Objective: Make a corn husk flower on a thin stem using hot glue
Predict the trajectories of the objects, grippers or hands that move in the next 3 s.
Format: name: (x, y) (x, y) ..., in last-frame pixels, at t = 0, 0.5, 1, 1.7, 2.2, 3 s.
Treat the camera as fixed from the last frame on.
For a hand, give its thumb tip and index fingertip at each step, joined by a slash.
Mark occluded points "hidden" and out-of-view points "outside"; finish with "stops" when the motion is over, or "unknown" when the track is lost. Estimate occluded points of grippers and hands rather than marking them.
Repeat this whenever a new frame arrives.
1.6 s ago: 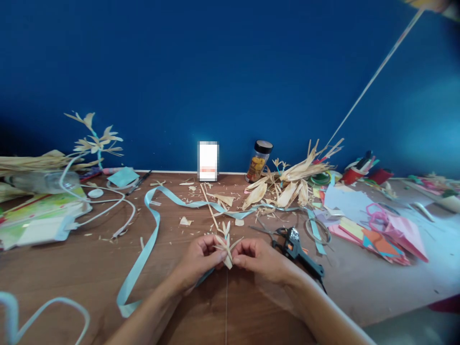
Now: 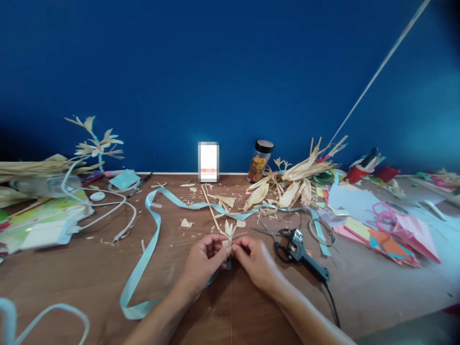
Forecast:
left hand: (231, 248)/(229, 244) (227, 248)/(224, 256) (229, 252)/(225, 259) (230, 251)/(228, 259) (232, 252)/(227, 246) (227, 250)/(227, 255)

